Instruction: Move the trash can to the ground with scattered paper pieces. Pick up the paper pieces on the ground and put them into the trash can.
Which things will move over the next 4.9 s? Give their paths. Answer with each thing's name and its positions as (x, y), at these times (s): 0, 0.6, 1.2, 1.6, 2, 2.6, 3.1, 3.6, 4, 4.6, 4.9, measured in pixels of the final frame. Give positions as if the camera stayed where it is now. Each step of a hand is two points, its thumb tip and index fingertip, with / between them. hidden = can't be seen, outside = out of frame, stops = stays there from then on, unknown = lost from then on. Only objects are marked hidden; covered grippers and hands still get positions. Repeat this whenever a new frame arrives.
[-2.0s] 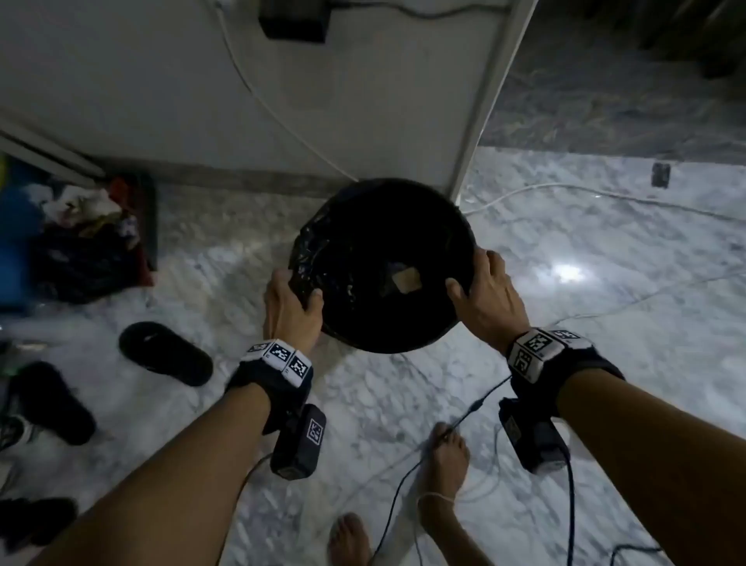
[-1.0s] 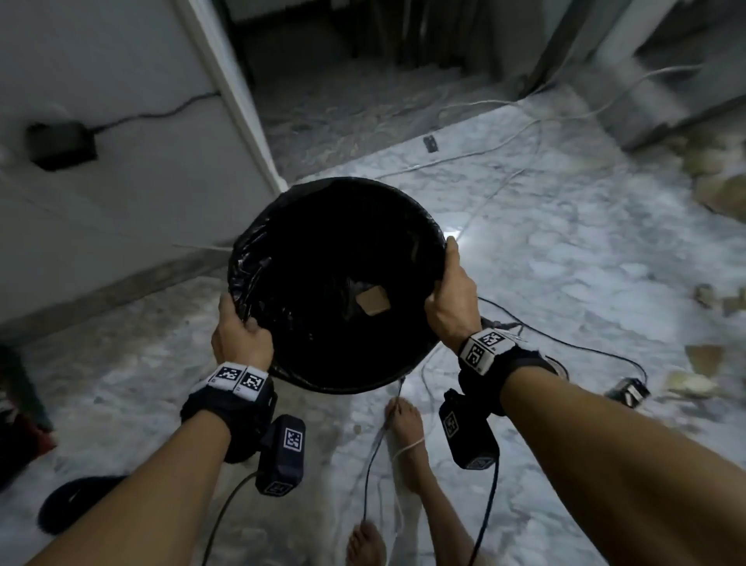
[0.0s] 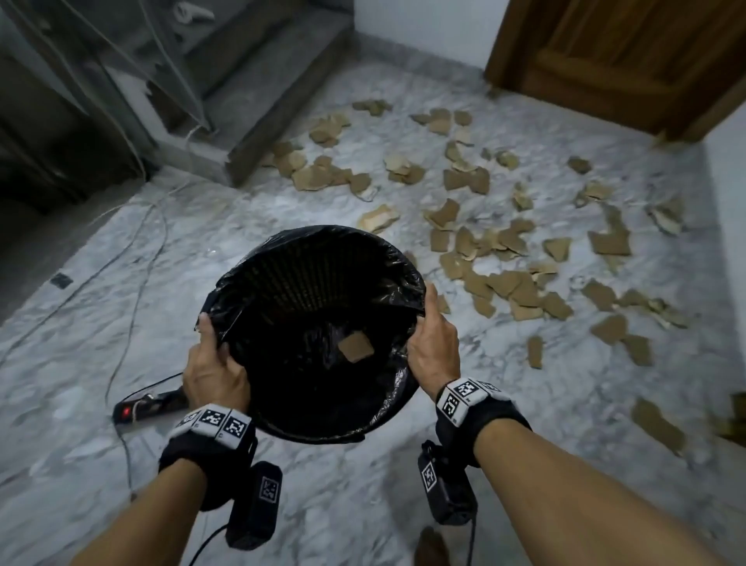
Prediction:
black trash can with liner: (315, 334) (424, 245) (477, 187) (488, 180) (490, 190) stops
bunch of flat brown cardboard pieces: (513, 289) (513, 289) (513, 289) (513, 289) (513, 289) (513, 289) (513, 289) (513, 292) (503, 296) (500, 297) (498, 281)
cardboard scraps with UN 3481 print: hidden hidden hidden hidden hidden (544, 269) (544, 269) (544, 269) (542, 275) (540, 285) (544, 282)
left hand: (225, 348)/(202, 312) (373, 214)/(361, 187) (448, 149)/(442, 129) (469, 157)/(461, 142) (477, 168)/(469, 154) (488, 172)/(467, 167) (521, 231)/(505, 220) (537, 312)/(531, 277) (531, 311)/(535, 280) (531, 309)/(535, 283) (513, 278)/(533, 266)
right hand: (424, 322)/(433, 278) (526, 223)/(538, 190) (555, 166)/(566, 148) (552, 164)/(559, 150) (551, 178)/(558, 165) (572, 183)/(582, 184) (584, 244)/(592, 242) (552, 304)/(553, 279) (548, 301)/(538, 271) (551, 291)/(545, 283) (554, 282)/(549, 283)

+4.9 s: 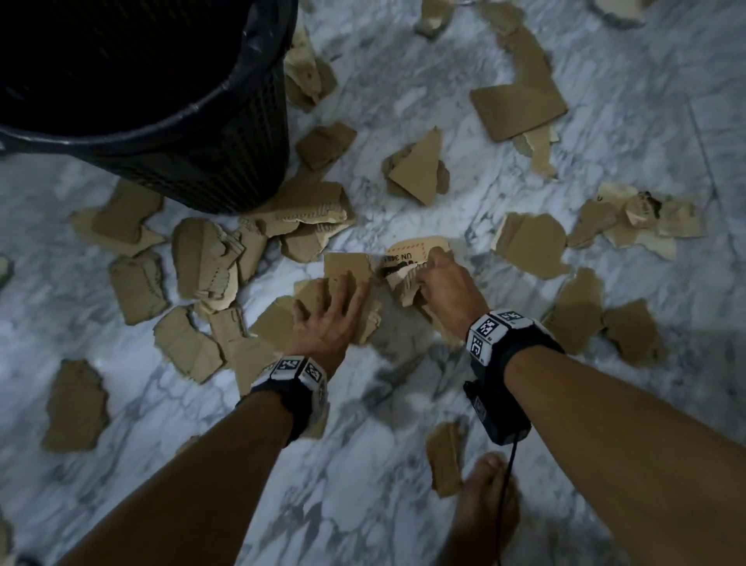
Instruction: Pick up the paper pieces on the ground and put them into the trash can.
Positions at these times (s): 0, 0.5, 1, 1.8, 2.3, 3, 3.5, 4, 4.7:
bunch of flat brown cardboard pieces: (324, 306) (210, 207) (88, 71) (171, 117) (171, 117) (171, 117) (171, 117) (171, 117) hidden
cardboard scraps with UN 3481 print: (414, 266) (396, 164) (242, 16) (232, 108) (232, 108) (232, 108) (232, 108) (232, 108) hidden
rounded cardboard scraps: (205, 260) (205, 260) (205, 260) (205, 260) (205, 260) (166, 255) (180, 270) (92, 266) outside
squarish brown cardboard scraps: hidden hidden hidden hidden (222, 373) (222, 293) (236, 301) (210, 281) (134, 3)
left hand: (330, 327)/(363, 274) (126, 230)/(218, 44) outside outside (178, 474)/(171, 354) (196, 353)/(180, 271) (205, 335)/(190, 298) (22, 325)/(68, 272) outside
right hand: (428, 283)/(420, 284) (413, 114)/(403, 120) outside (222, 102)/(239, 85) (267, 413)/(210, 355) (232, 339)/(182, 263) (237, 323)/(216, 285) (202, 312)/(189, 269) (93, 2)/outside

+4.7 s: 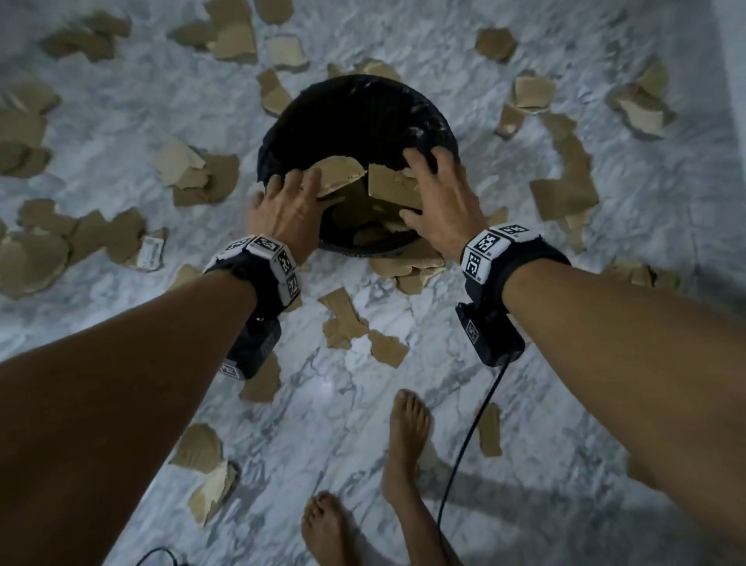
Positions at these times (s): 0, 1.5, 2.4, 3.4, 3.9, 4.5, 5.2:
rounded cardboard scraps: (332, 177) (353, 216) (353, 216) (353, 216) hidden hidden hidden
squarish brown cardboard scraps: (394, 187) (392, 224) (392, 224) hidden hidden hidden hidden
small bunch of brown cardboard scraps: (347, 321) (366, 334) (352, 308) hidden hidden hidden hidden
folded corrugated cardboard scraps: (408, 266) (402, 269) (518, 250) (408, 246) hidden hidden hidden
small tan cardboard scrap: hidden hidden (365, 344) (365, 344) (403, 349) (446, 354) hidden
narrow cardboard scrap: (490, 429) (490, 429) (490, 429) (490, 429) (486, 412) (559, 396) hidden
left hand: (317, 208)/(315, 169) (371, 337)/(348, 303) (371, 305)/(353, 288) (390, 318)/(372, 296) (383, 356)/(372, 321) (440, 344)/(441, 338) (557, 288)/(552, 282)
right hand: (406, 213)/(410, 158) (404, 272)/(439, 246) (524, 262)/(573, 213) (517, 343)/(542, 321) (483, 417)/(498, 408) (565, 397)/(565, 406) (590, 344)/(622, 328)

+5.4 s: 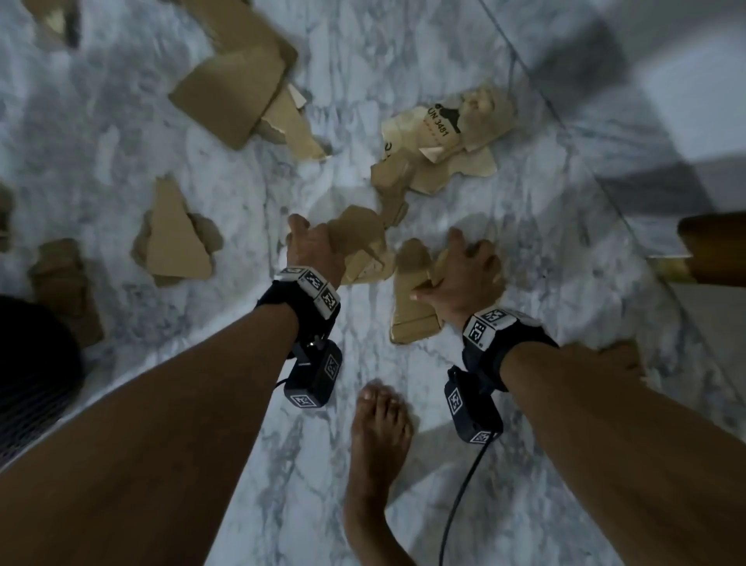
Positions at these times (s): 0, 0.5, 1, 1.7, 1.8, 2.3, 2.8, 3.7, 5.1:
jagged rounded cardboard piece: (357, 243) (358, 254) (50, 350) outside hidden hidden hidden hidden hidden
small brown cardboard piece: (480, 271) (442, 280) hidden hidden hidden hidden hidden hidden hidden
oblong cardboard piece: (414, 292) (414, 292) (414, 292) (414, 292) (414, 292) (414, 292) (420, 291) (410, 243) (335, 151)
notched brown cardboard piece: (612, 359) (612, 359) hidden hidden hidden hidden (571, 363) (516, 267) (428, 150)
bunch of pale printed cardboard scraps: (443, 140) (443, 140) (443, 140) (443, 140) (443, 140) (443, 140) (443, 140) (443, 140) (393, 134)
left hand: (333, 257)/(324, 247) (333, 264)/(325, 256) (6, 398)/outside unknown
right hand: (412, 296)/(451, 240) (438, 282)/(440, 279) (291, 303)/(300, 294) unknown

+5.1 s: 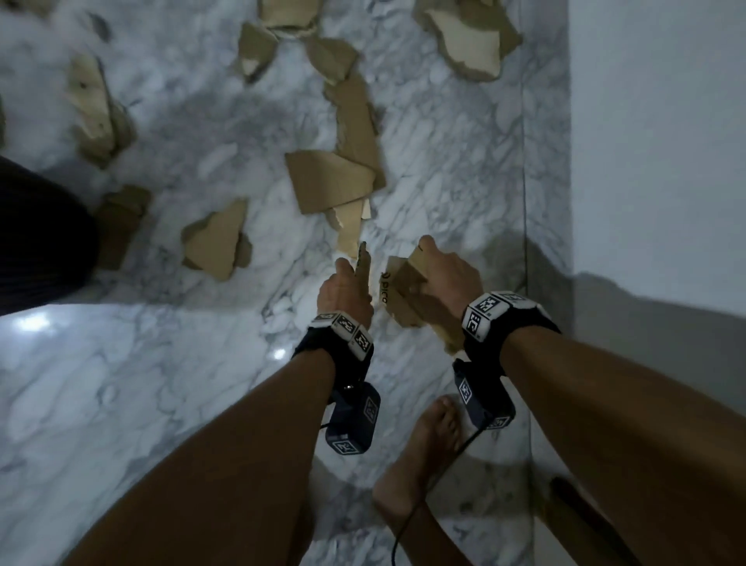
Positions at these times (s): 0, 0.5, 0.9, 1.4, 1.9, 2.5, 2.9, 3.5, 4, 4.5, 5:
notched brown cardboard piece: (425, 306) outside hidden hidden hidden hidden hidden hidden hidden hidden hidden
bunch of pale printed cardboard scraps: (406, 286) outside outside outside hidden hidden hidden hidden hidden hidden hidden
triangular cardboard piece with scraps: (217, 239) (217, 239) (217, 239) (217, 239) (228, 228) (241, 234) (213, 230) (176, 217) (193, 221) outside outside
bunch of large angular cardboard pieces: (335, 177) (335, 177) (335, 177) (335, 177) (335, 172) (333, 173) (327, 173) (310, 171) (288, 168) outside outside
left hand: (363, 296)/(361, 240) outside outside outside (226, 234)/(190, 197) (231, 244)/(204, 233) (209, 241)/(183, 228) (175, 233)/(144, 207) (185, 232)/(178, 215) outside outside
right hand: (412, 285)/(422, 253) outside outside (153, 83)/(182, 56) (321, 184)/(358, 126) (318, 191)/(365, 150) (313, 196)/(356, 160) (299, 193)/(334, 161) (294, 174)/(310, 147) outside outside

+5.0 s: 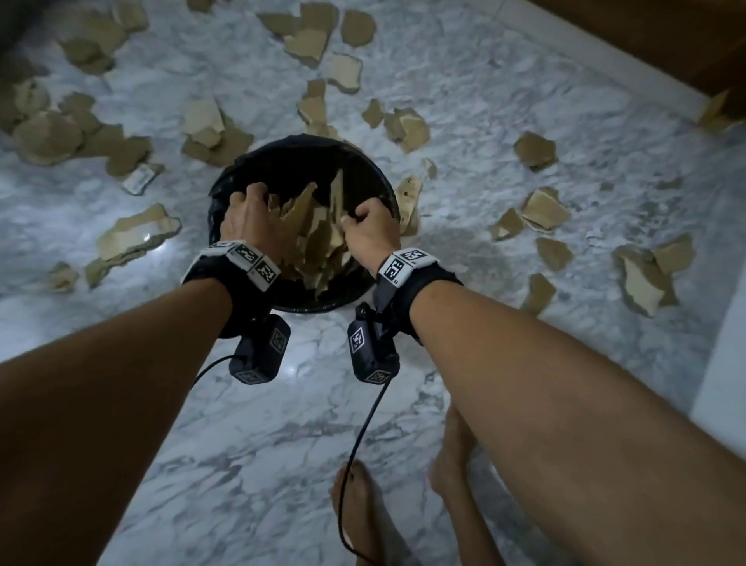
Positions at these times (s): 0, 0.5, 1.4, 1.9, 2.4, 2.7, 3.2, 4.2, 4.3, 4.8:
triangular cardboard piece with scraps: (297, 219) (341, 233) hidden hidden hidden hidden hidden hidden hidden hidden
bunch of large angular cardboard pieces: (335, 222) (362, 242) hidden hidden hidden hidden hidden hidden hidden hidden
handful of ridged cardboard scraps: (537, 294) (533, 295) (528, 295) (544, 251) (537, 252) (573, 238) (576, 249) (588, 162) (563, 140) (346, 138)
pointed brown cardboard scrap: (507, 224) (507, 224) (507, 224) (511, 222) (515, 224) (544, 196) (564, 196) (545, 103) (514, 81) (276, 110)
stack of pale square cardboard scraps: (544, 209) (544, 209) (544, 209) (544, 209) (544, 209) (561, 200) (547, 212) (514, 144) (485, 130) (278, 176)
left hand: (281, 213)/(264, 192) (438, 258)/(428, 239) (500, 332)/(495, 319) (526, 242)/(522, 240) (522, 238)/(529, 221) (560, 212)/(562, 179) (568, 206)/(561, 192) (553, 124)/(543, 113) (522, 109)/(510, 96) (300, 149)/(277, 144)
right hand: (347, 216)/(355, 215) (555, 277)/(551, 284) (532, 308)/(546, 284) (559, 257)/(566, 243) (561, 241)/(558, 231) (582, 242)/(591, 225) (579, 250)/(593, 243) (593, 153)/(603, 152) (575, 133)/(583, 127) (358, 137)/(365, 131)

